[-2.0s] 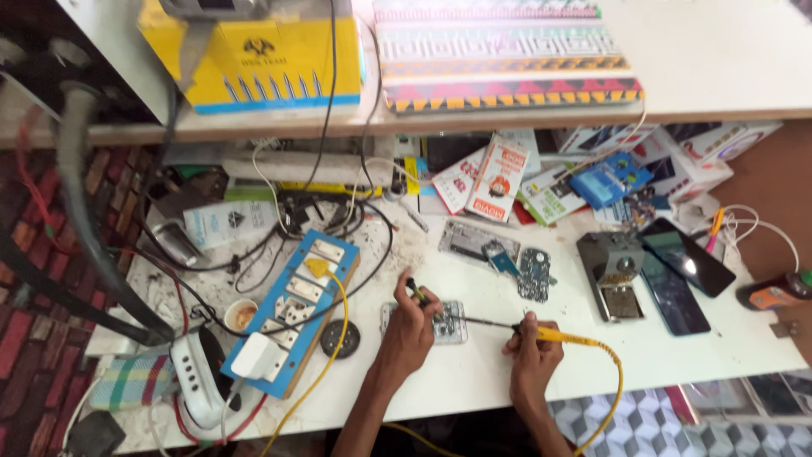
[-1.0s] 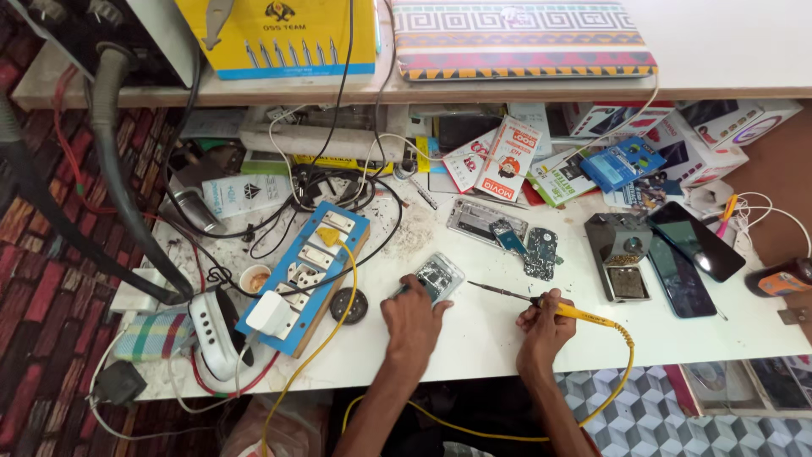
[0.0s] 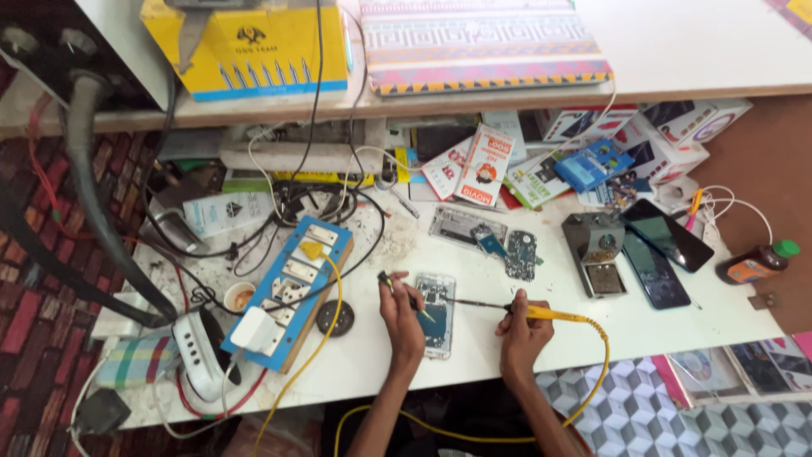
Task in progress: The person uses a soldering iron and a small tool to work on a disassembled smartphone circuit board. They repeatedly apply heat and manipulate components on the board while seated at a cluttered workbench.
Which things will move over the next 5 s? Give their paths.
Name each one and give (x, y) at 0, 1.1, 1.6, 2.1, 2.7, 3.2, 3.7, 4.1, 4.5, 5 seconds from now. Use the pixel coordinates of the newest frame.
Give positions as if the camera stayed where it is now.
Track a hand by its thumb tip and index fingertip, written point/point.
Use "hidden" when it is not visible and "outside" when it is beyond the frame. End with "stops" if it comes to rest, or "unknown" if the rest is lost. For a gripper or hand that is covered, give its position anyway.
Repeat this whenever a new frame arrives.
yellow soldering iron: (529, 312) (527, 310) (526, 312) (524, 310) (521, 317) (519, 312) (512, 313) (512, 309) (527, 311) (522, 311)
right hand: (523, 292)/(517, 308) (523, 292)/(513, 308) (522, 292)/(513, 308) (520, 292)/(512, 308) (511, 302)/(509, 308) (511, 303)/(508, 307) (500, 304)/(501, 304) (502, 301)/(501, 301) (523, 296)/(516, 309) (516, 296)/(509, 309)

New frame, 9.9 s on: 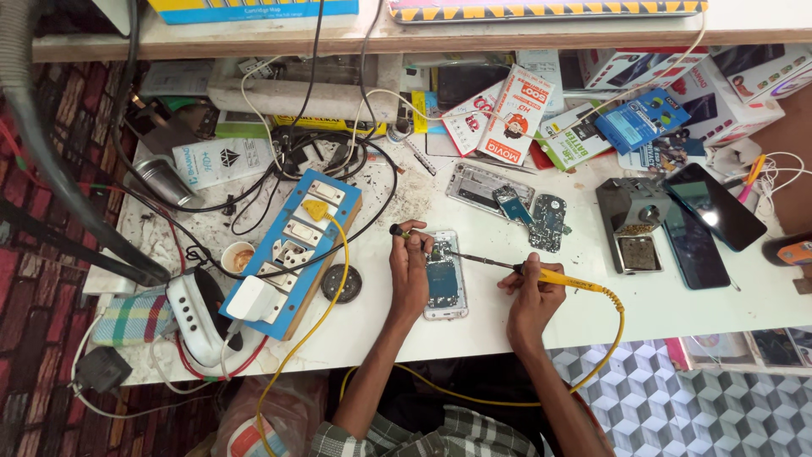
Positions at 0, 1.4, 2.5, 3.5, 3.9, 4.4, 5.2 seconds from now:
yellow soldering iron: (539, 274) (545, 282) (549, 283) (553, 288) (566, 289) (586, 292) (553, 310)
small green and black screwdriver: (411, 237) (412, 241) (412, 240) (406, 245) (403, 237) (436, 261) (402, 263)
left hand: (413, 233)/(425, 228) (415, 234)/(426, 228) (414, 235)/(426, 227) (411, 236)/(421, 229) (402, 230)/(415, 225) (440, 259)/(449, 252) (400, 256)/(407, 249)
right hand: (535, 256)/(530, 271) (542, 262)/(539, 281) (544, 262)/(538, 282) (550, 268)/(539, 279) (569, 272)/(556, 286) (590, 270)/(576, 285) (553, 291)/(547, 306)

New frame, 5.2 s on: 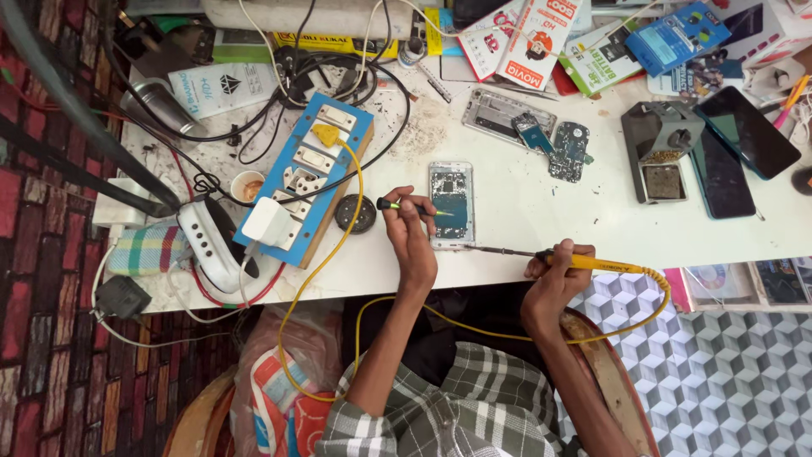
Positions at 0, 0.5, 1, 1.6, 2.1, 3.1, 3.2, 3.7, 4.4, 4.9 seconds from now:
yellow soldering iron: (567, 260) (560, 252) (550, 254) (557, 247) (548, 243) (575, 239) (576, 238) (567, 233) (559, 237) (570, 233)
small green and black screwdriver: (407, 208) (418, 206) (426, 212) (429, 194) stops
left hand: (405, 202)/(414, 193) (414, 202)/(424, 196) (425, 202)/(434, 197) (426, 184)/(436, 177) stops
right hand: (570, 241)/(561, 255) (560, 236)/(555, 247) (546, 236)/(544, 245) (549, 230)/(549, 239) (539, 230)/(540, 236) (574, 219)/(567, 232) (575, 219)/(566, 231) (564, 214)/(556, 229) (551, 220)/(551, 231) (567, 217)/(558, 231)

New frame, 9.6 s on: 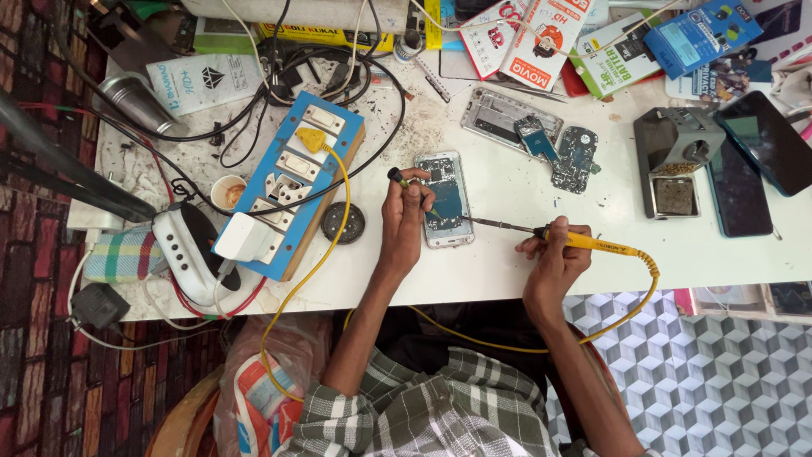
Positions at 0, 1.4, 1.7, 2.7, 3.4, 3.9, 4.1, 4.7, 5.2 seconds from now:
yellow soldering iron: (563, 237) (564, 240) (560, 240) (556, 242) (566, 234) (550, 235) (547, 232) stops
left hand: (413, 184)/(429, 178) (411, 185)/(427, 178) (412, 184)/(428, 177) (419, 176)/(431, 170) (417, 171)/(433, 165) (419, 171)/(433, 163) (419, 173)/(435, 165) (418, 173)/(433, 166) (415, 169)/(427, 160)
right hand: (563, 219)/(554, 235) (564, 219)/(559, 240) (560, 220)/(555, 239) (553, 223)/(548, 238) (562, 218)/(559, 228) (552, 218)/(543, 230) (545, 217)/(538, 228) (541, 217)/(535, 228) (544, 210)/(536, 223)

